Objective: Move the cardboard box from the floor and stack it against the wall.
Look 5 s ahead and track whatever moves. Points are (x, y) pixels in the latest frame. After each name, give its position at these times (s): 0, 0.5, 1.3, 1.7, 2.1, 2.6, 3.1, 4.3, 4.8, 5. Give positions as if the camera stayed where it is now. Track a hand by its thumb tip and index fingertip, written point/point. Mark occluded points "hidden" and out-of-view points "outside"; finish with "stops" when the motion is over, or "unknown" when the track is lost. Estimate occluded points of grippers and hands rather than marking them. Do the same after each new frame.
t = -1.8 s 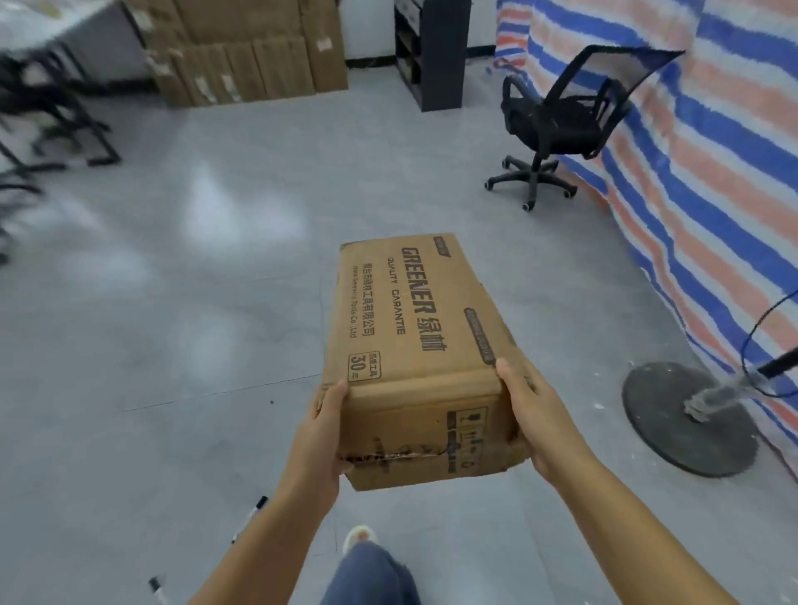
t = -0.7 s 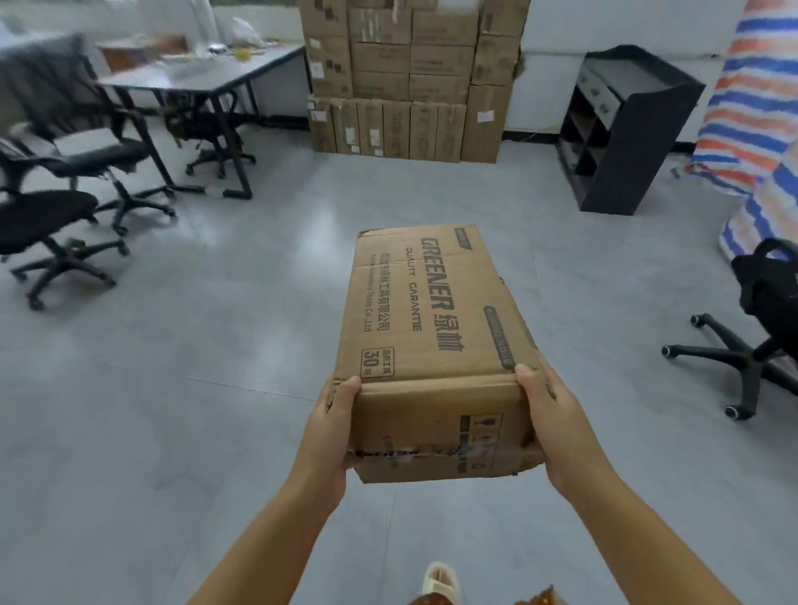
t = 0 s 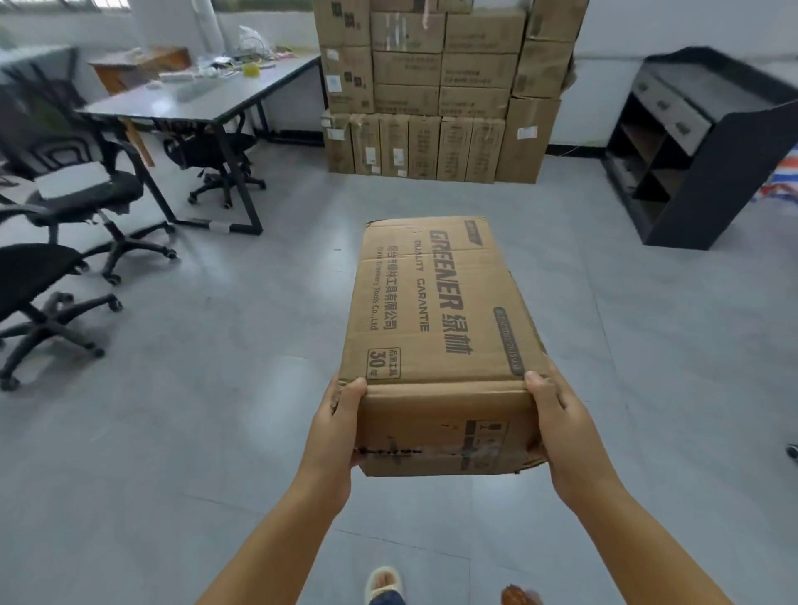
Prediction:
brown GREENER cardboard box: (441, 349) (464, 236) (445, 120) (463, 72) (488, 8) outside outside outside stops
left hand: (356, 378)/(370, 365) (405, 239)/(415, 235) (410, 118)/(414, 118) (430, 73)/(432, 74) (458, 21)/(460, 19) outside outside outside outside (485, 19)/(487, 21)
right hand: (531, 370)/(530, 346) (518, 240)/(522, 232) (477, 115)/(479, 114) (488, 67)/(490, 69) (512, 10)/(516, 4) outside outside outside outside (520, 26)/(524, 26)

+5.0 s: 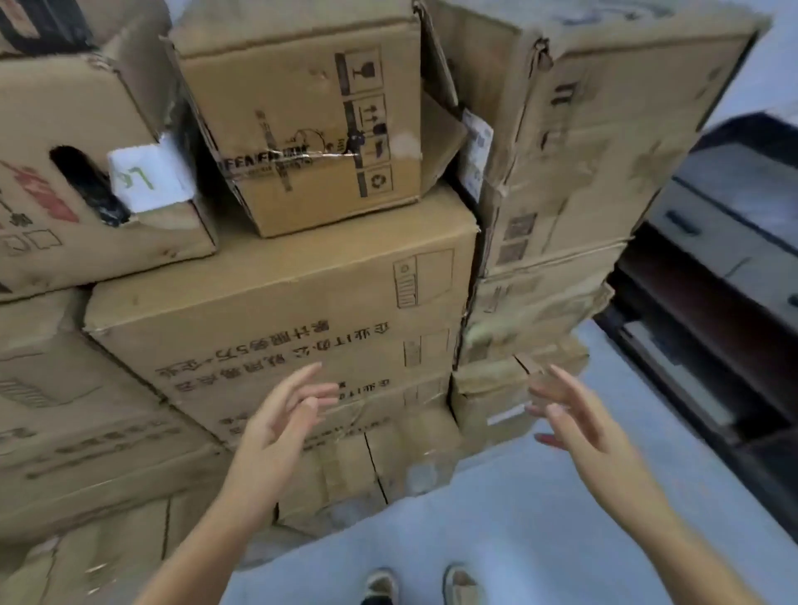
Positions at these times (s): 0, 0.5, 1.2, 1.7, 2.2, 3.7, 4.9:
left hand: (316, 398)/(327, 360) (374, 551)/(398, 526) unknown
right hand: (553, 411)/(544, 364) outside unknown

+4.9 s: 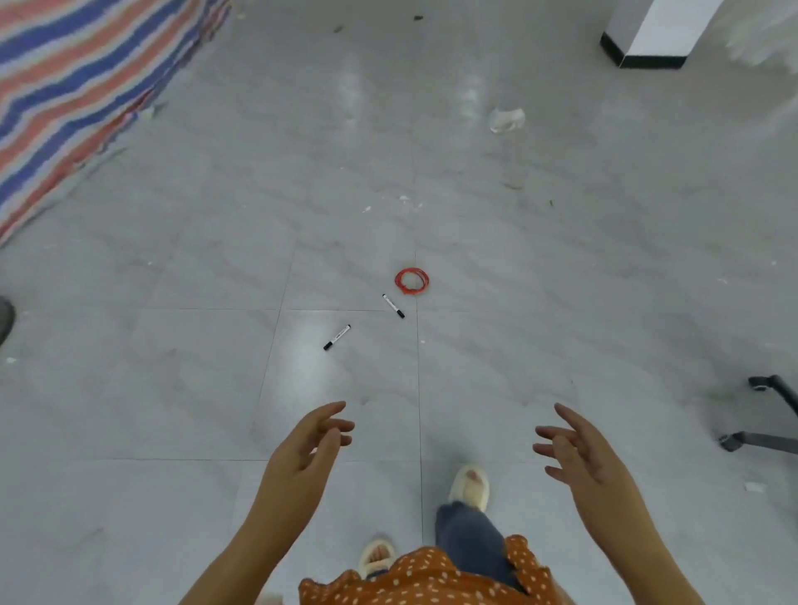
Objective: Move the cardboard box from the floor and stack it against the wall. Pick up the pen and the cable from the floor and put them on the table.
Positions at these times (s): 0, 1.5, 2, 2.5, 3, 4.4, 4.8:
white marker with black cap: (338, 337) (338, 337) (340, 338) (387, 305) (380, 292) (257, 325) (175, 388)
white marker with black cap: (393, 306) (393, 306) (393, 306) (392, 306) (386, 292) (259, 315) (174, 380)
coiled red cable: (411, 281) (411, 281) (411, 279) (409, 266) (422, 248) (254, 172) (88, 227)
left hand: (330, 433)/(348, 409) (351, 287)/(349, 286) (344, 341)/(339, 340) (392, 303)/(385, 308) (384, 291)/(387, 294) (241, 322)/(266, 320) (152, 396)/(174, 383)
right hand: (556, 433)/(548, 405) (398, 234)/(393, 235) (415, 296)/(414, 291) (409, 277)/(411, 277) (423, 264)/(424, 262) (250, 175)/(259, 182) (94, 235)/(101, 236)

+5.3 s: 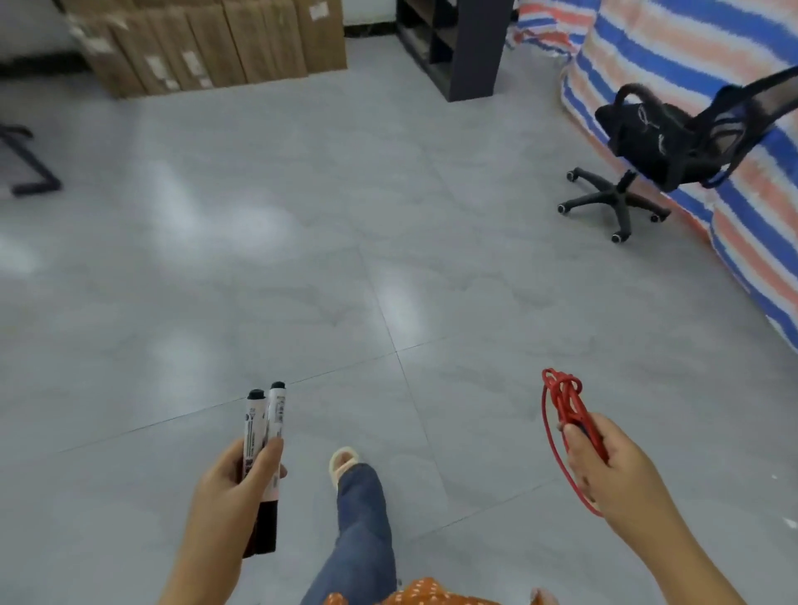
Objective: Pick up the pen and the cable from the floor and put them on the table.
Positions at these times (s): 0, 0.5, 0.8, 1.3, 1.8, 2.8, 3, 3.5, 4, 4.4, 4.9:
white marker with black cap: (252, 467) (151, 253) (140, 211) (133, 113) (68, 34) outside outside outside outside outside outside
white marker with black cap: (272, 467) (154, 224) (143, 179) (136, 81) (70, 13) outside outside outside outside outside outside
coiled red cable: (574, 433) (386, 219) (344, 171) (281, 75) (209, 19) outside outside outside outside outside outside
left hand: (280, 438)/(286, 461) (174, 240)/(180, 256) (157, 202)/(164, 216) (140, 107)/(146, 117) (75, 30)/(80, 39) outside outside outside outside outside outside
right hand: (563, 428)/(558, 440) (376, 212)/(375, 223) (334, 162)/(333, 172) (272, 68)/(276, 76) (201, 12)/(202, 18) outside outside outside outside outside outside

